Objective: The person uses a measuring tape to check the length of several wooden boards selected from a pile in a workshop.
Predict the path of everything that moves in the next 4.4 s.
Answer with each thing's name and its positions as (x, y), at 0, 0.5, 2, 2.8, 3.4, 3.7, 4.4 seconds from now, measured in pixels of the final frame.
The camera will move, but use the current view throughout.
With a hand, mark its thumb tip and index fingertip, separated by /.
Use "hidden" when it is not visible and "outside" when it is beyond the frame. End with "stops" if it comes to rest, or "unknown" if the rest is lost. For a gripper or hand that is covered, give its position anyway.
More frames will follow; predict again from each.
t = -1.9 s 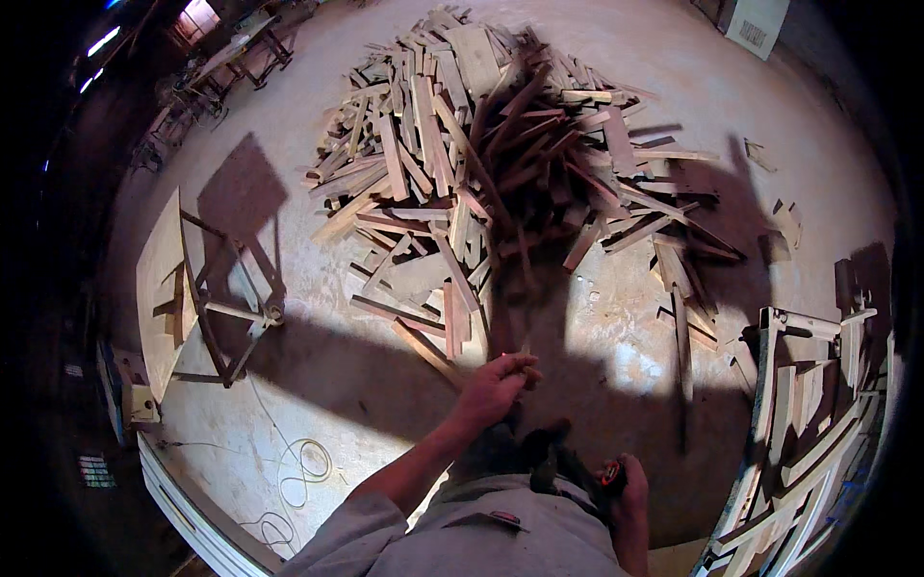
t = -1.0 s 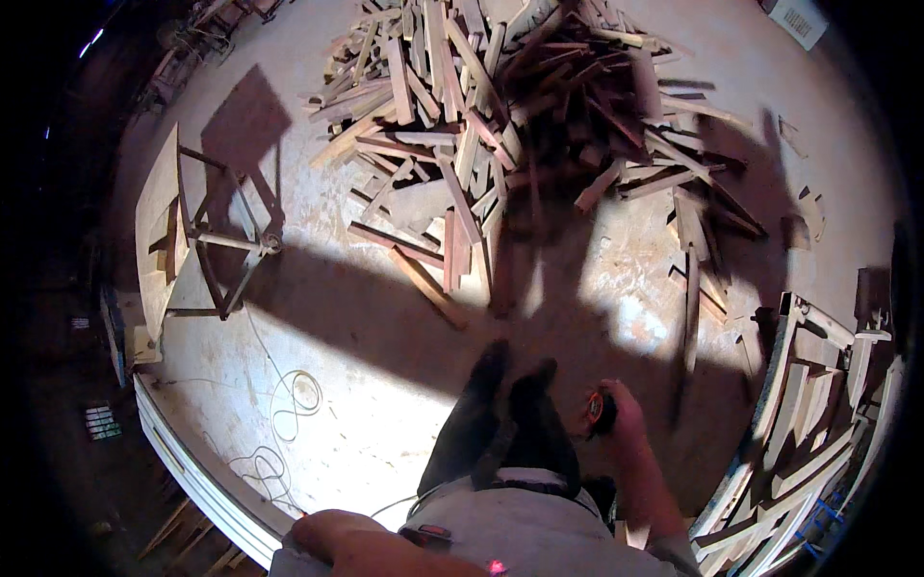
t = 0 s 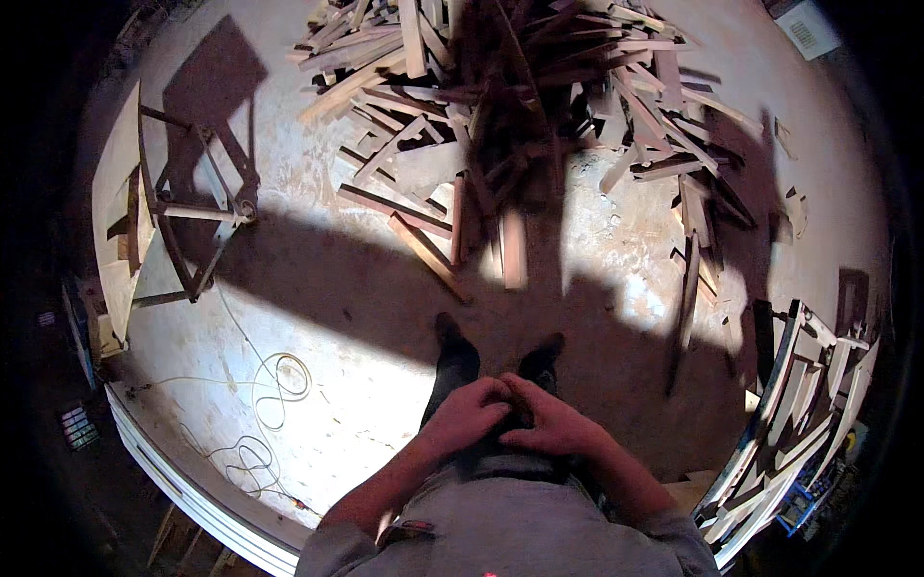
black and orange tape measure: (515, 405) (533, 366) (543, 241) (522, 227) stops
reddish-brown wooden board: (475, 170) (475, 170) (475, 175) (442, 191) (434, 194) (429, 189) (412, 181)
left hand: (504, 409)/(505, 396) (320, 309)/(316, 294) (474, 203)/(470, 205) (424, 218)/(433, 208) (414, 211)/(433, 201) (428, 210)/(431, 212) (420, 210)/(396, 202)
right hand: (505, 440)/(503, 378) (526, 383)/(528, 378) (544, 220)/(538, 223) (518, 208)/(514, 213) stops

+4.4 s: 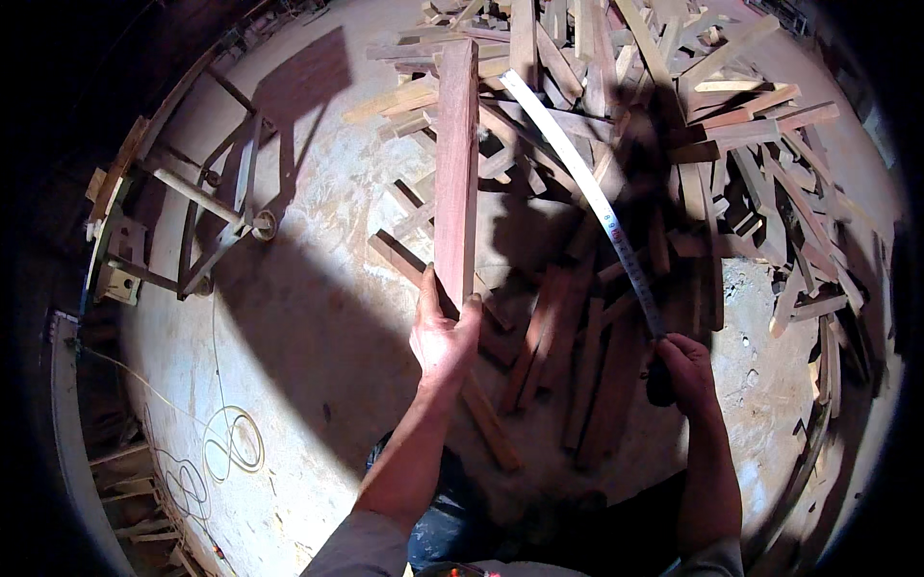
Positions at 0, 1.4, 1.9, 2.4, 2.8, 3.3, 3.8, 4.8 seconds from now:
reddish-brown wooden board: (456, 195) (417, 278) (399, 302) (403, 287) (394, 256) (392, 205) (401, 176) (366, 360)
left hand: (474, 300)/(431, 269) (411, 284)/(441, 267) (389, 285)/(404, 277) (414, 279)/(436, 285) (424, 281)/(426, 279) (434, 296)/(419, 261) (446, 293)/(415, 257) (390, 375)/(381, 376)
right hand: (662, 343)/(654, 352) (648, 350)/(643, 361) (640, 353)/(634, 358) (641, 349)/(637, 364) (641, 350)/(637, 365) (639, 345)/(635, 352) (641, 344)/(635, 348) (660, 344)/(655, 352)

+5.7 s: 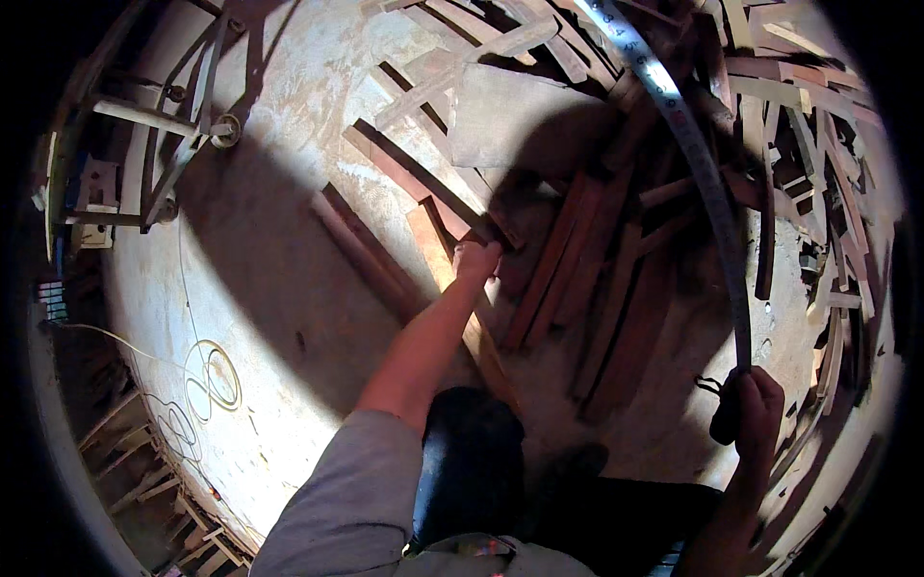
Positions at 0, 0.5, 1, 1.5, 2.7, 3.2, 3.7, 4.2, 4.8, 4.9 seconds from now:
black and orange tape measure: (728, 414) (711, 387) (693, 356) (680, 358) (690, 332) (710, 354) (712, 362) (717, 377) (708, 379) (708, 378)
narrow brown wooden board: (417, 190) (315, 266) (90, 467) hidden (251, 256) (340, 286) (354, 268) (355, 257) stops
light orange-tan wooden board: (465, 306) (465, 306) (465, 306) (465, 306) (465, 306) (465, 306) (465, 306) (465, 306) (446, 324) (435, 313)
left hand: (495, 244)/(484, 260) (414, 228)/(435, 229) (279, 290)/(354, 263) (338, 327)/(347, 297) (337, 310)/(335, 308) (402, 327)/(384, 333) (417, 306)/(375, 301) (426, 291)/(393, 273) (463, 351)/(467, 344) (455, 337)/(462, 328)
right hand: (741, 372)/(729, 383) (723, 344)/(715, 361) (695, 312)/(684, 320) (677, 319)/(669, 329) (697, 295)/(689, 295) (724, 313)/(715, 316) (728, 321)/(718, 323) (734, 335)/(722, 343) (723, 334)/(714, 339) (723, 333)/(713, 339)

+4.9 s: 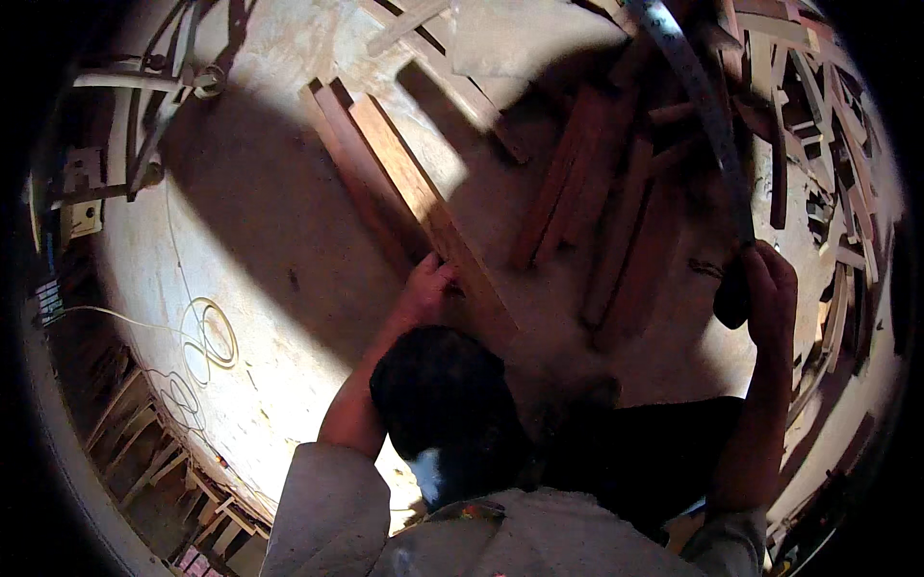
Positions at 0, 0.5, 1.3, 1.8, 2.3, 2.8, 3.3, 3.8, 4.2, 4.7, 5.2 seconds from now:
black and orange tape measure: (732, 296) (731, 281) (711, 233) (733, 256) (718, 266) (642, 320) (594, 342) (596, 343) (618, 277) (605, 263) (586, 219)
light orange-tan wooden board: (430, 213) (315, 154) (374, 1) outside (404, 2) (415, 7) (475, 6) (542, 12) outside hidden hidden
left hand: (453, 262)/(460, 253) (329, 184)/(359, 163) (345, 123)/(410, 98) (341, 122)/(452, 93) (388, 103)/(464, 97) (470, 106)/(452, 106) (514, 121)/(489, 108) (541, 135)/(546, 102) (598, 201)/(635, 213) (606, 221)/(634, 223) (588, 176)/(610, 187)
right hand: (744, 247)/(734, 254) (743, 232)/(731, 240) (718, 186)/(703, 185) (746, 198)/(731, 210) (723, 203)/(706, 202) (622, 268)/(613, 252) (563, 299)/(555, 272) (573, 276)/(549, 260) (640, 216)/(625, 190) (752, 186)/(741, 152) (850, 331)/(839, 309)

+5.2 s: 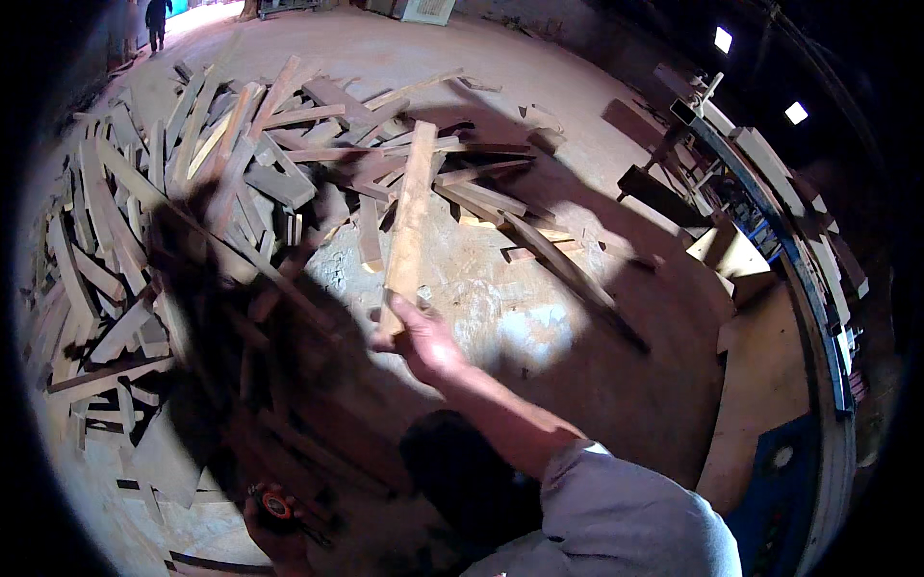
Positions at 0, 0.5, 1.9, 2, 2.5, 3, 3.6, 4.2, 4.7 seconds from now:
black and orange tape measure: (274, 509) (277, 500) (285, 519) (287, 525) (282, 456) (276, 440) (278, 438) (308, 506) (473, 535)
light orange-tan wooden board: (409, 228) (488, 339) hidden hidden hidden hidden hidden hidden hidden
left hand: (249, 499)/(260, 486) (254, 485)/(265, 475) (274, 503)/(280, 485) (269, 510)/(276, 491) (251, 533)/(257, 528) unknown
right hand: (398, 295)/(388, 298) (495, 370)/(483, 380) (301, 532)/(270, 505) (297, 538)/(267, 513) (262, 421)/(256, 441) (262, 401)/(254, 423) (260, 407)/(256, 427) (284, 494)/(281, 492) (440, 512)/(457, 527)

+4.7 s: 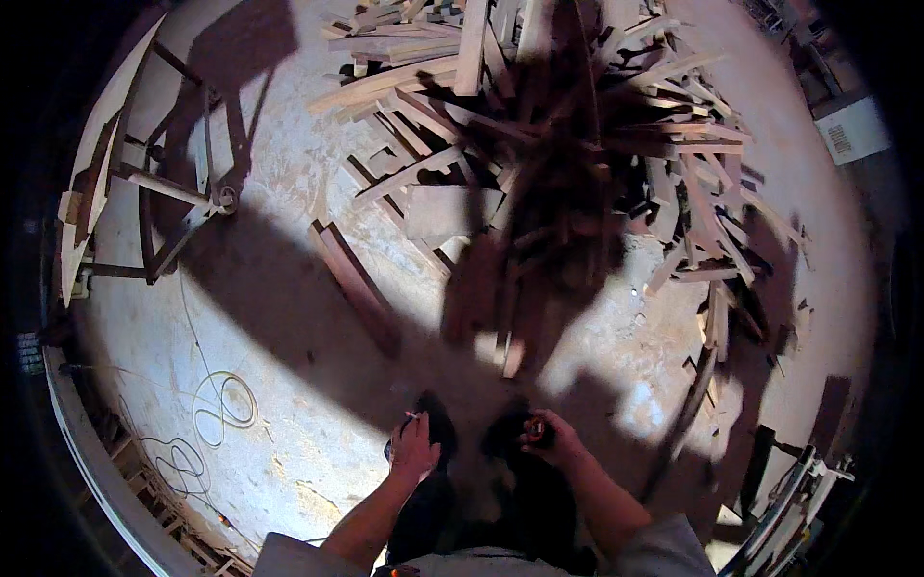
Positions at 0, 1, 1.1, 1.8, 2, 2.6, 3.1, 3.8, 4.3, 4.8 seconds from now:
black and orange tape measure: (536, 431) (484, 560) (486, 562) outside outside outside outside outside outside outside
lit cigarette: (411, 415) (384, 525) (377, 525) hidden hidden hidden hidden hidden hidden hidden
left hand: (435, 447)/(423, 416) (429, 557)/(403, 518) (430, 559)/(403, 521) (342, 501)/(338, 466) (414, 486)/(417, 428) (265, 488)/(256, 484) (302, 471)/(294, 466) outside/(456, 547) outside (227, 568)/(225, 546)
right hand: (544, 410)/(536, 422) outside/(483, 537) outside/(483, 540) outside/(543, 576) outside (538, 575)/(532, 574) outside outside outside outside/(395, 549)

